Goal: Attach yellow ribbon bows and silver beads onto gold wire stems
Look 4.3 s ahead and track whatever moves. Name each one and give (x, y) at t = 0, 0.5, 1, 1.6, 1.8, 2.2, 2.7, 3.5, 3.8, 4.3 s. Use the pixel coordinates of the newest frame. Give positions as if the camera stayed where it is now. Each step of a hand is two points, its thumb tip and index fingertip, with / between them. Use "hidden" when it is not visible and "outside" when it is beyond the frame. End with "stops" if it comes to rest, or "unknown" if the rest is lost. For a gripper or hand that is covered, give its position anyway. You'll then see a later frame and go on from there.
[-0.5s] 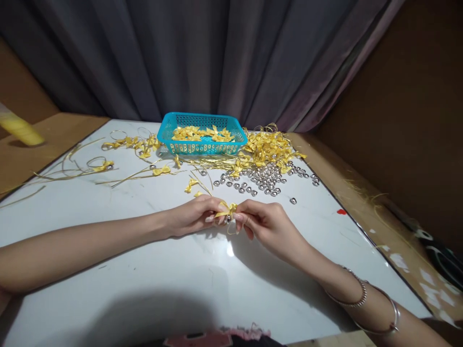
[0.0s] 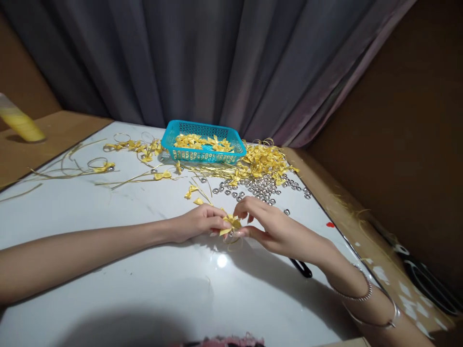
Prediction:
yellow ribbon bow with silver bead and gold wire: (231, 226) (231, 228) (230, 229) (230, 231) (231, 229) (229, 235) (230, 230) (232, 225) stops
right hand: (243, 227)/(237, 225) (243, 230)/(236, 233) (245, 231)/(239, 235) (240, 235)/(235, 234) (235, 235)/(233, 234) (240, 228)/(232, 237) (238, 228)/(235, 235) (248, 227)/(239, 225) (231, 238)/(241, 233) (244, 233)/(255, 235)

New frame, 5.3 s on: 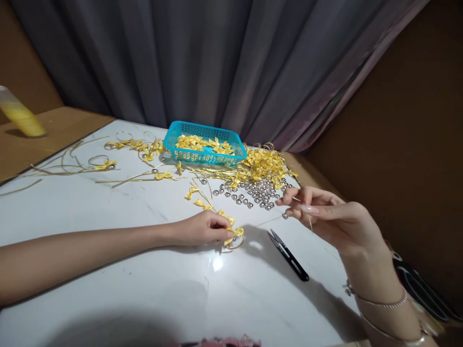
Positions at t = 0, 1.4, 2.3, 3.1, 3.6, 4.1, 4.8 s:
left hand: (236, 235)/(222, 244) (236, 228)/(230, 240) (236, 237)/(227, 249) (235, 236)/(227, 249) (235, 240)/(226, 252) (230, 237)/(230, 249) (234, 238)/(229, 253)
right hand: (302, 209)/(311, 210) (301, 214)/(287, 201) (247, 239)/(238, 239) (247, 241)/(239, 239) (247, 240)/(237, 241) (255, 239)/(241, 243) (257, 245)/(241, 249)

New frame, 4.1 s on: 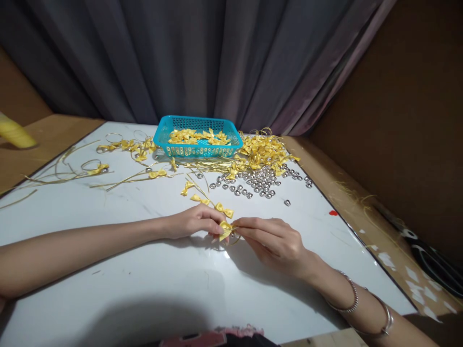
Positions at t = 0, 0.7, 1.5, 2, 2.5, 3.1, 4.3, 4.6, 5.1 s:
yellow ribbon bow with silver bead and gold wire: (227, 229) (227, 233) (227, 234) (229, 229) (230, 225) (229, 216) (229, 215) stops
left hand: (225, 231)/(225, 243) (228, 231)/(226, 246) (228, 233)/(222, 246) (229, 229)/(220, 242) (228, 224)/(219, 236) (228, 216)/(220, 232) (227, 214)/(216, 229) (227, 212)/(217, 225) (228, 212)/(220, 221)
right hand: (251, 231)/(235, 236) (253, 236)/(235, 242) (245, 232)/(231, 238) (247, 221)/(238, 224) (284, 191)/(283, 190) (237, 232)/(239, 230) (233, 227)/(229, 235) (235, 225)/(230, 237) (237, 223)/(232, 235)

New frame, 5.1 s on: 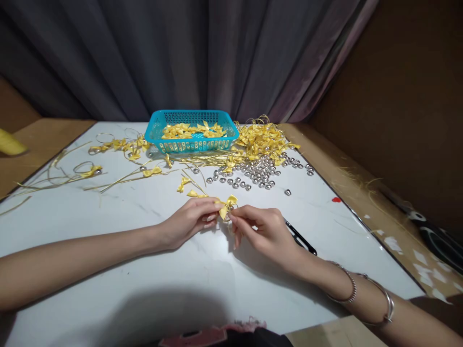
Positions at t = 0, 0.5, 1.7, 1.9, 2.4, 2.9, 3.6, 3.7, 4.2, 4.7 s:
right hand: (234, 217)/(229, 229) (236, 217)/(230, 229) (230, 212)/(230, 225) (231, 213)/(234, 227) (234, 214)/(238, 226) (234, 214)/(236, 225) (228, 204)/(233, 220) (229, 205)/(231, 218) (235, 209)/(237, 221) (243, 216)/(236, 219)

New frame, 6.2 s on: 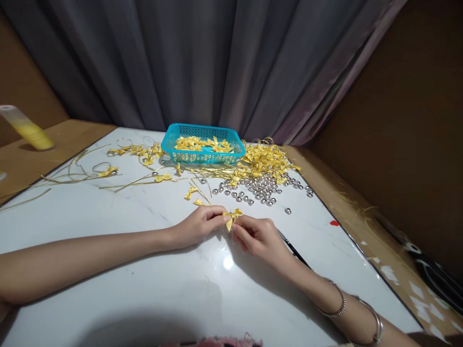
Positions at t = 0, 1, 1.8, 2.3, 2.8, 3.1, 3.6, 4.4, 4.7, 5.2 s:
yellow ribbon bow with silver bead and gold wire: (232, 218) (231, 224) (231, 224) (230, 237) (232, 238) (233, 236) (231, 240) (232, 239) (234, 234) (235, 221)
left hand: (232, 216)/(224, 230) (230, 222)/(219, 232) (233, 222)/(224, 232) (235, 233)/(229, 244) (232, 234)/(231, 243) (234, 231)/(228, 241) (232, 233)/(228, 242) (233, 236)/(224, 246) (235, 228)/(223, 239) (236, 218)/(224, 227)
right hand: (234, 225)/(237, 244) (243, 225)/(235, 223) (244, 225)/(238, 226) (227, 231)/(245, 238) (235, 223)/(247, 237) (231, 224)/(245, 233) (228, 227)/(244, 239) (252, 210)/(268, 228) (269, 194)/(280, 211) (274, 211)/(293, 227)

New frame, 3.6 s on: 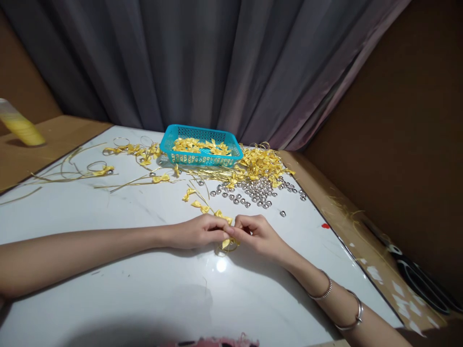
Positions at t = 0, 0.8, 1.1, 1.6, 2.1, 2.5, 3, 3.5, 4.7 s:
yellow ribbon bow with silver bead and gold wire: (229, 241) (231, 240) (232, 235) (234, 223) (234, 225) (234, 229) (234, 233) (231, 236) (234, 237)
left hand: (230, 234)/(226, 243) (231, 237)/(222, 247) (233, 230)/(222, 240) (234, 220)/(222, 229) (234, 223)/(229, 228) (235, 226)/(227, 230) (235, 230)/(227, 233) (233, 232)/(226, 235) (234, 239)/(224, 242)
right hand: (227, 228)/(242, 240) (250, 212)/(266, 229) (267, 197)/(277, 213) (272, 213)/(289, 229) (270, 207)/(286, 224) (288, 190)/(302, 209) (288, 185)/(304, 203) (237, 240)/(252, 247) (240, 242)/(258, 246)

